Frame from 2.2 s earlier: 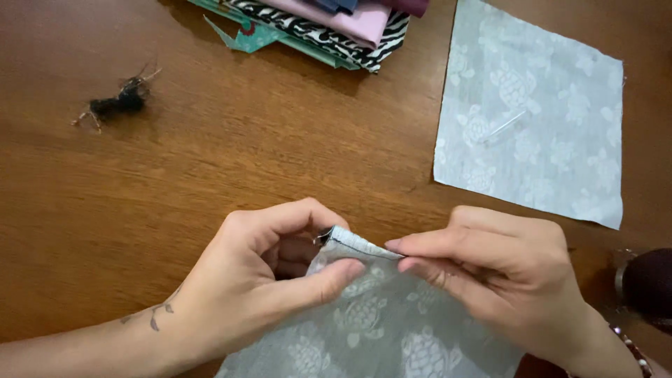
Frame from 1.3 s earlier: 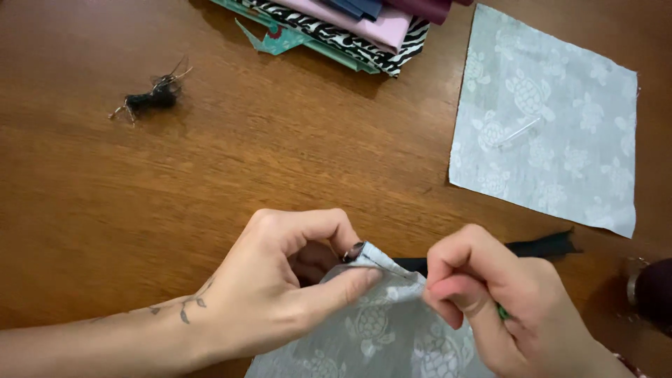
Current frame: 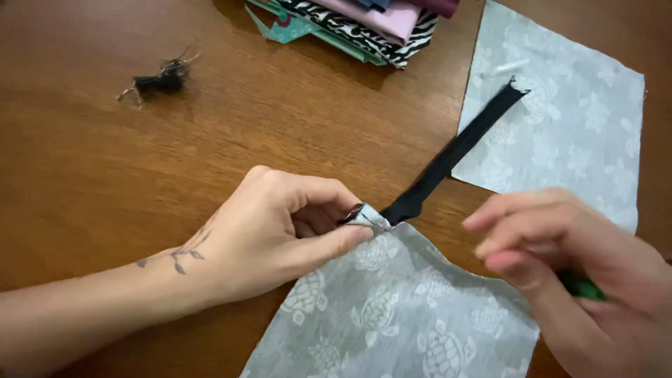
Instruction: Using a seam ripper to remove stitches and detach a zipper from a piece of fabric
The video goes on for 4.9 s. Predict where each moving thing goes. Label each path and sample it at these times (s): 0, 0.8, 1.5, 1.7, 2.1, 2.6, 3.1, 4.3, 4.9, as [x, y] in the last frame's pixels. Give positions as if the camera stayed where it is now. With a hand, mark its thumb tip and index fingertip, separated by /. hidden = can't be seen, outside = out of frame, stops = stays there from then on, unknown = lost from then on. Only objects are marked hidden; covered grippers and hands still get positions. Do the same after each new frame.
light grey turtle-print fabric piece: [388, 320] [364, 353] [383, 354] [384, 346] [387, 339] [388, 350] [393, 352] [415, 354] [384, 358]
black zipper: [446, 160] [437, 154] [459, 169] [461, 175] [472, 201] [468, 236] [451, 255] [450, 230] [436, 256]
green-handled seam ripper: [580, 288] hidden hidden [444, 291] [461, 288] [461, 361] hidden hidden hidden
left hand: [370, 234]/[360, 243] [368, 277]/[344, 271] [371, 256]/[372, 259] [370, 262]/[371, 269] [374, 251]/[365, 254] [379, 310]/[349, 315] [357, 309]/[343, 317] [335, 337]/[331, 339] [346, 309]/[297, 338]
right hand: [493, 253]/[482, 255] [153, 60]/[103, 20] [378, 280]/[385, 244] [389, 260]/[390, 257] [397, 267]/[414, 266] [392, 316]/[413, 303] [421, 330]/[413, 317] [458, 327]/[398, 322] [397, 329]/[377, 307]

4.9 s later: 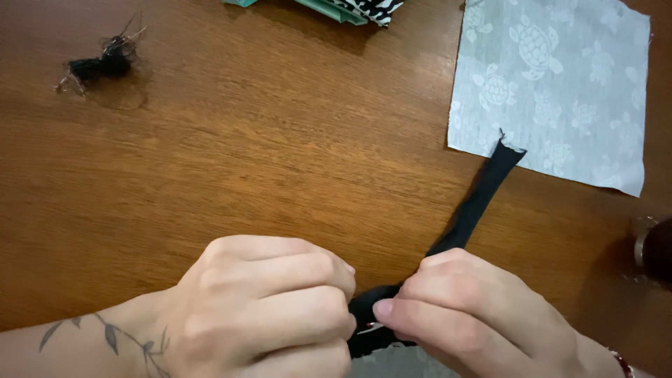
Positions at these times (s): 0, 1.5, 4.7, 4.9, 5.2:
light grey turtle-print fabric piece: [394, 365] [377, 369] [399, 259] [406, 280] [404, 303]
black zipper: [446, 244] [398, 300] [439, 230] [450, 244] [462, 266]
maroon mate cup with metal rim: [656, 250] [656, 250] hidden [635, 353] outside
left hand: [347, 316]/[293, 351] [343, 297]/[358, 318] [324, 199]/[327, 192] [332, 211]/[335, 204] [339, 230]/[345, 188]
right hand: [406, 327]/[382, 304] [419, 293]/[411, 293] unknown

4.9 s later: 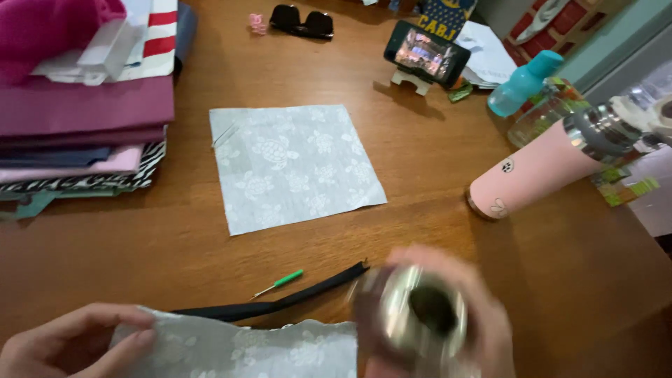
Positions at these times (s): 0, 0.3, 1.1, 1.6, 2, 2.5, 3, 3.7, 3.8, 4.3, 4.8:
light grey turtle-print fabric piece: [247, 354] [246, 374] outside [187, 370] [185, 370] [189, 368] [191, 373] [186, 375] [185, 376] [189, 375] [192, 376]
black zipper: [273, 306] [283, 317] [263, 333] [225, 340] [223, 340] [224, 340] [276, 282] [271, 272] [270, 273] [276, 271] [279, 271]
green-handled seam ripper: [280, 282] [280, 282] [236, 314] [204, 336] [203, 338] [195, 341] [202, 349] [193, 347] stops
maroon mate cup with metal rim: [410, 313] [430, 219] stops
left hand: [154, 332]/[155, 326] [164, 345]/[159, 309] [183, 360]/[187, 342] [182, 359]/[185, 319] [180, 359]/[183, 312] [179, 363]/[182, 312] [182, 367]/[184, 316] stops
right hand: [402, 320]/[403, 261] [398, 244]/[433, 195] [246, 279]/[245, 282] [195, 317]/[178, 317] [188, 316]/[183, 320] [174, 323]/[179, 325] [179, 325]/[183, 337] [167, 336]/[175, 336] [167, 335]/[175, 334] [168, 328]/[178, 331] [174, 324]/[179, 333]

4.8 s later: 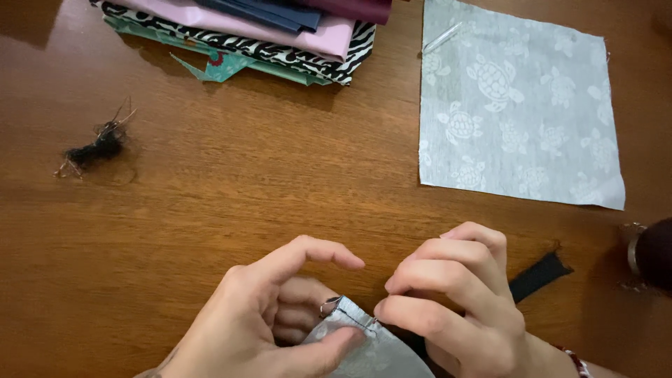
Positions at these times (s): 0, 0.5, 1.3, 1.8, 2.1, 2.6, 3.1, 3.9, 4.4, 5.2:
light grey turtle-print fabric piece: [371, 358] [373, 356] [368, 362] [368, 364] [368, 365] [368, 366] [370, 368] [361, 370] [363, 372] [357, 375]
black zipper: [525, 283] [524, 291] [525, 283] [522, 286] [518, 288] [518, 287] [517, 291] [515, 288] [521, 284] [508, 290]
green-handled seam ripper: [375, 320] [376, 323] [377, 327] [374, 328] [374, 326] [374, 326] [371, 330] [374, 328] [371, 327] [387, 336]
left hand: [357, 340]/[359, 272] [358, 340]/[357, 274] [357, 342]/[357, 284] [358, 343]/[357, 281] [360, 342]/[357, 282] [360, 343]/[359, 286] [362, 341]/[357, 284] [361, 342]/[358, 288] [360, 344]/[359, 285] [362, 346]/[357, 295]
right hand: [403, 316]/[380, 312] [409, 296]/[379, 310] [412, 321]/[386, 322] [407, 316]/[379, 320] [409, 308]/[379, 313] [407, 313]/[384, 319] [399, 307]/[377, 317] [408, 314]/[384, 317] [391, 318]/[380, 318] [399, 303]/[393, 326]

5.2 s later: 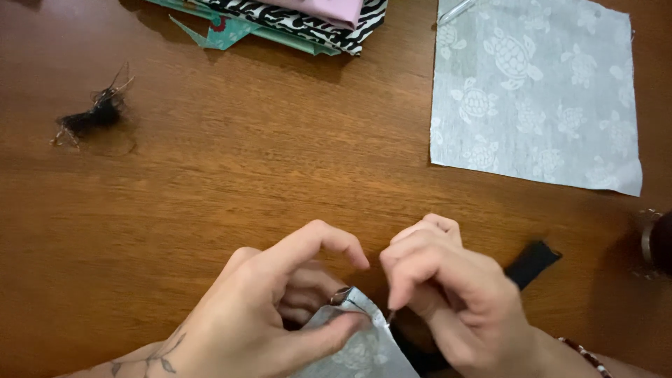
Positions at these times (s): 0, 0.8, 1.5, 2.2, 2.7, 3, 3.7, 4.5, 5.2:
black zipper: [520, 272] [528, 273] [520, 281] [530, 272] [520, 277] [520, 271] [535, 269] [531, 258] [524, 258]
green-handled seam ripper: [392, 315] [370, 309] [372, 316] [371, 306] [371, 324] [377, 321] [379, 287] [375, 296] [377, 300]
left hand: [365, 326]/[361, 274] [363, 324]/[360, 273] [365, 326]/[361, 276] [361, 323]/[360, 270] [361, 326]/[361, 277] [368, 324]/[358, 283] [360, 298]/[374, 296] [364, 307]/[368, 309] [364, 313]/[368, 314]
right hand: [405, 282]/[397, 306] [403, 297]/[384, 301] [400, 288]/[378, 306] [411, 281]/[383, 298] [406, 291]/[381, 312] [414, 286]/[395, 316] [414, 278]/[389, 276] [412, 279]/[384, 287] [420, 275]/[389, 291]

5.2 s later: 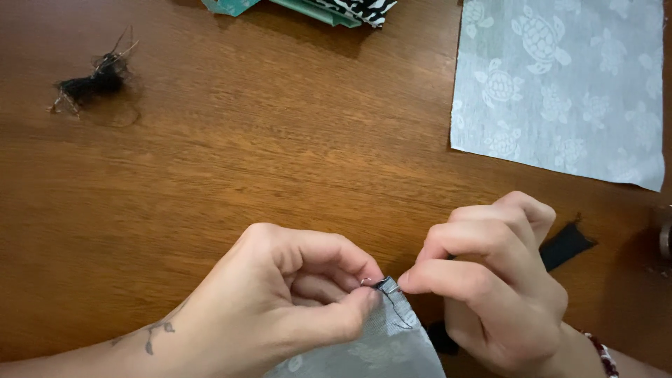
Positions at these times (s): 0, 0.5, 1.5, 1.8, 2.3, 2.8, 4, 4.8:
light grey turtle-print fabric piece: [373, 352] [371, 353] [371, 353] [371, 353] [371, 352] [372, 353] [339, 370] outside
black zipper: [555, 251] [547, 258] [559, 261] [551, 271] [561, 277] [552, 284] [474, 359] outside
left hand: [379, 302]/[382, 304] [378, 303]/[383, 304] [379, 301]/[382, 304] [378, 300]/[380, 302] [379, 297]/[380, 298] [379, 299]/[381, 295] [372, 301]/[372, 293] outside
right hand: [446, 265]/[408, 281] [425, 269]/[398, 287] [435, 266]/[402, 285] [424, 270]/[403, 298] [436, 263]/[408, 282] [421, 272]/[403, 298] [377, 213]/[378, 229] [361, 273]/[347, 233]

